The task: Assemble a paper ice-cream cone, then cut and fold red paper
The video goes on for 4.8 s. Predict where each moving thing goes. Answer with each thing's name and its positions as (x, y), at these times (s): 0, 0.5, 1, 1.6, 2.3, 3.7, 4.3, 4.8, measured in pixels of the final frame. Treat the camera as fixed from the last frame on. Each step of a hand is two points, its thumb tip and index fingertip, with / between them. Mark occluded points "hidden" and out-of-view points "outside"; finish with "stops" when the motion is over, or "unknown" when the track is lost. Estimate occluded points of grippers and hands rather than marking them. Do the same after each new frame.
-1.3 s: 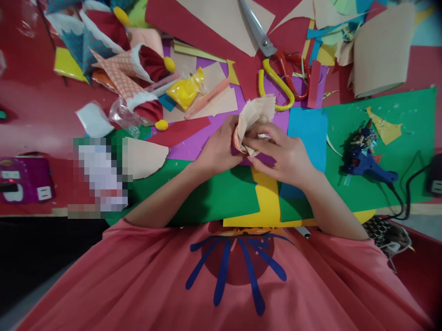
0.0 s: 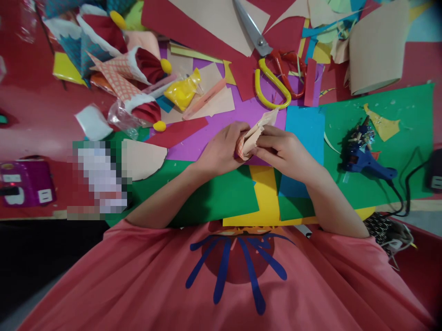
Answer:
orange checkered paper cone: (240, 147) (241, 139) (241, 135) (244, 138) (243, 138) (241, 151) (240, 146) (248, 145)
crumpled beige paper: (256, 132) (257, 127) (255, 124) (260, 127) (256, 125) (258, 142) (256, 135) (256, 138)
left hand: (253, 151)/(250, 133) (246, 144)/(246, 128) (240, 140)/(244, 121) (242, 142)/(248, 123) (244, 140)/(247, 122) (255, 161)/(254, 139) (254, 152)/(257, 135) (252, 142)/(260, 128)
right hand: (250, 149)/(243, 155) (249, 147)/(245, 150) (245, 134)/(258, 156) (246, 142)/(257, 149) (248, 138)/(250, 150) (248, 146)/(248, 132) (244, 144)/(254, 126) (248, 138)/(241, 130)

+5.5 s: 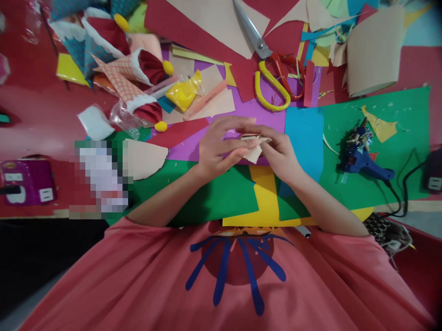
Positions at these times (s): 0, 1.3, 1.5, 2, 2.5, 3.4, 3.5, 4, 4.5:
orange checkered paper cone: (247, 143) (244, 142) (241, 144) (236, 142) (238, 145) (242, 145) (244, 148) (242, 150) (238, 143)
crumpled beige paper: (253, 148) (250, 139) (245, 140) (240, 137) (243, 142) (255, 142) (257, 142) (253, 144) (241, 140)
left hand: (245, 153)/(259, 146) (252, 153)/(255, 112) (250, 150)/(252, 132) (244, 149)/(245, 136) (248, 146)/(244, 139) (251, 157)/(252, 134) (251, 158)/(253, 134) (252, 159)/(256, 136) (253, 155)/(249, 130)
right hand: (251, 138)/(238, 135) (249, 138)/(250, 128) (251, 142)/(244, 145) (252, 152)/(237, 152) (250, 145)/(241, 144) (255, 143)/(260, 143) (253, 144)/(262, 143) (254, 147)/(255, 144) (249, 152)/(244, 150)

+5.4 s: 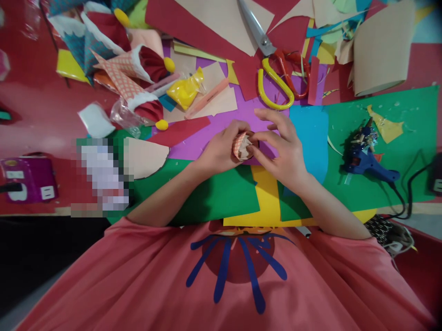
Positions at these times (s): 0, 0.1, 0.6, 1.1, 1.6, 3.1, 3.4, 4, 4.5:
orange checkered paper cone: (240, 147) (240, 148) (240, 146) (233, 137) (236, 136) (249, 137) (247, 133) (246, 138) (244, 143)
crumpled beige paper: (245, 145) (244, 147) (241, 143) (235, 134) (236, 134) (246, 139) (247, 137) (244, 138) (250, 142)
left hand: (257, 153)/(249, 134) (258, 152)/(250, 136) (258, 156)/(250, 137) (251, 137)/(243, 129) (238, 138)/(248, 126) (247, 137)/(256, 123) (241, 134)/(244, 125) (252, 144)/(256, 128) (243, 155)/(252, 136)
right hand: (250, 147)/(246, 143) (251, 149)/(245, 146) (252, 151)/(241, 144) (238, 164)/(223, 146) (255, 148)/(241, 149) (253, 132)/(246, 132) (244, 139)/(246, 130) (250, 133)/(245, 123) (248, 142)/(255, 136)

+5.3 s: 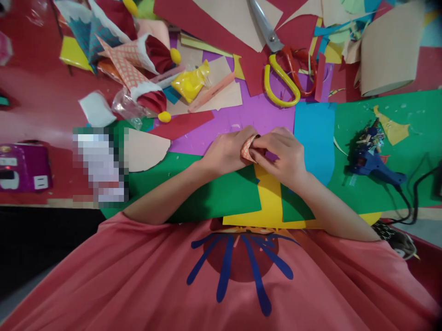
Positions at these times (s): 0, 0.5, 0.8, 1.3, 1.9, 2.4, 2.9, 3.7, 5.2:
orange checkered paper cone: (247, 150) (240, 137) (241, 139) (243, 140) (244, 144) (249, 154) (243, 140) (246, 145) (245, 136)
crumpled beige paper: (248, 134) (243, 132) (244, 132) (246, 132) (249, 134) hidden hidden hidden (283, 136)
left hand: (258, 152)/(251, 145) (254, 142)/(246, 134) (250, 143)/(246, 134) (247, 148)/(249, 135) (247, 152)/(249, 138) (246, 155)/(251, 143) (241, 146)/(247, 133) (251, 152)/(254, 133) (246, 145)/(249, 125)
right hand: (249, 150)/(248, 152) (250, 158)/(241, 154) (244, 160)/(239, 153) (249, 150)/(245, 152) (246, 154)/(253, 159) (241, 166)/(251, 164) (250, 156)/(238, 144) (251, 150)/(249, 155) (281, 156)/(274, 137)

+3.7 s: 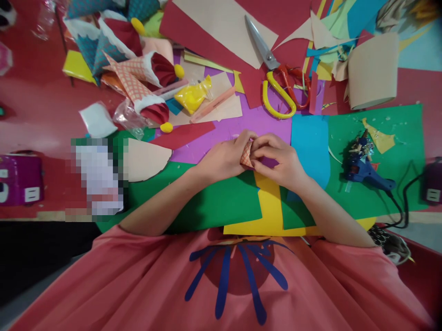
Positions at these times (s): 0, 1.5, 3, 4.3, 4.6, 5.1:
orange checkered paper cone: (247, 154) (246, 146) (247, 140) (247, 134) (248, 133) (251, 133)
crumpled beige paper: hidden (282, 146) (303, 152) hidden hidden hidden
blue hot glue gun: (362, 165) (362, 165) (374, 146) (304, 140) (308, 140) (308, 141)
left hand: (251, 161)/(254, 143) (246, 154)/(250, 136) (248, 155)/(250, 132) (254, 148)/(247, 124) (255, 149)/(250, 126) (258, 147)/(253, 124)
right hand: (252, 160)/(251, 164) (279, 165)/(272, 147) (325, 157)/(319, 156) (282, 150)/(284, 154) stops

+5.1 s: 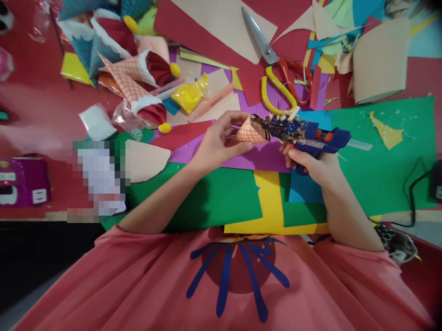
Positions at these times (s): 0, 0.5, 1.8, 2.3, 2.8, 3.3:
left hand: (256, 146)/(251, 122) (256, 139)/(256, 127) (238, 118)/(250, 131) (239, 120)/(249, 135) (243, 114)/(252, 134) (243, 118)/(250, 143)

